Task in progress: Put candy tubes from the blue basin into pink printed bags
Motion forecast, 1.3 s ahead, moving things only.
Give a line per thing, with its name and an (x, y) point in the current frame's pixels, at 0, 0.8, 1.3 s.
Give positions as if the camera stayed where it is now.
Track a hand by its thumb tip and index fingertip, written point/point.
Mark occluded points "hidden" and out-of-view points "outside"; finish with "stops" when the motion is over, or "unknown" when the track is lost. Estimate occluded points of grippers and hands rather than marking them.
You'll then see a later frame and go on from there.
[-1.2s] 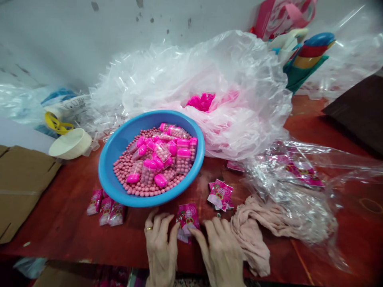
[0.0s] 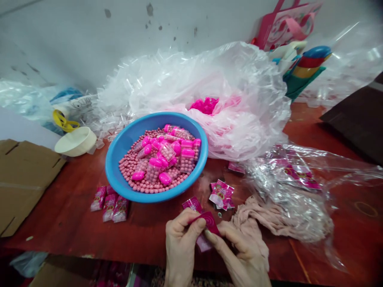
pink printed bag: (206, 225) (133, 185) (130, 167)
left hand: (207, 217)/(210, 227) (129, 172)/(130, 171) (124, 155)/(122, 161)
right hand: (209, 227)/(209, 242) (170, 157)/(167, 168) (162, 152)/(165, 152)

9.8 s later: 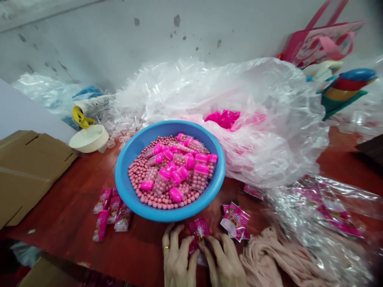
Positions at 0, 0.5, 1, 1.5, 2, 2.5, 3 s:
pink printed bag: (199, 232) (199, 232) (205, 267) (156, 234) (137, 197) (144, 189) (163, 184)
candy tube with pink cap: (179, 192) (179, 192) (179, 192) (179, 192) (173, 182) (173, 207) (183, 208)
left hand: (190, 243)/(196, 238) (193, 236)/(195, 240) (205, 261)/(203, 265) (149, 228)/(140, 225) (133, 186)/(131, 183) (140, 180)/(137, 183) (161, 184)/(156, 183)

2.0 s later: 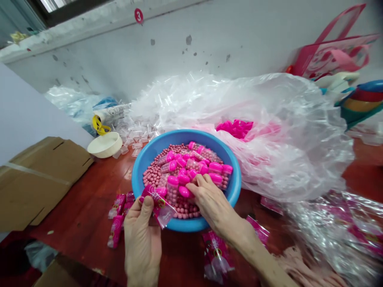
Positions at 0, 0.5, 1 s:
pink printed bag: (158, 205) (165, 197) (183, 193)
candy tube with pink cap: (187, 191) (192, 217) (200, 219)
left hand: (156, 194)/(150, 191) (161, 188)/(157, 190) (183, 193)/(176, 192)
right hand: (197, 195)/(184, 188) (197, 220)/(182, 214) (207, 219)/(194, 207)

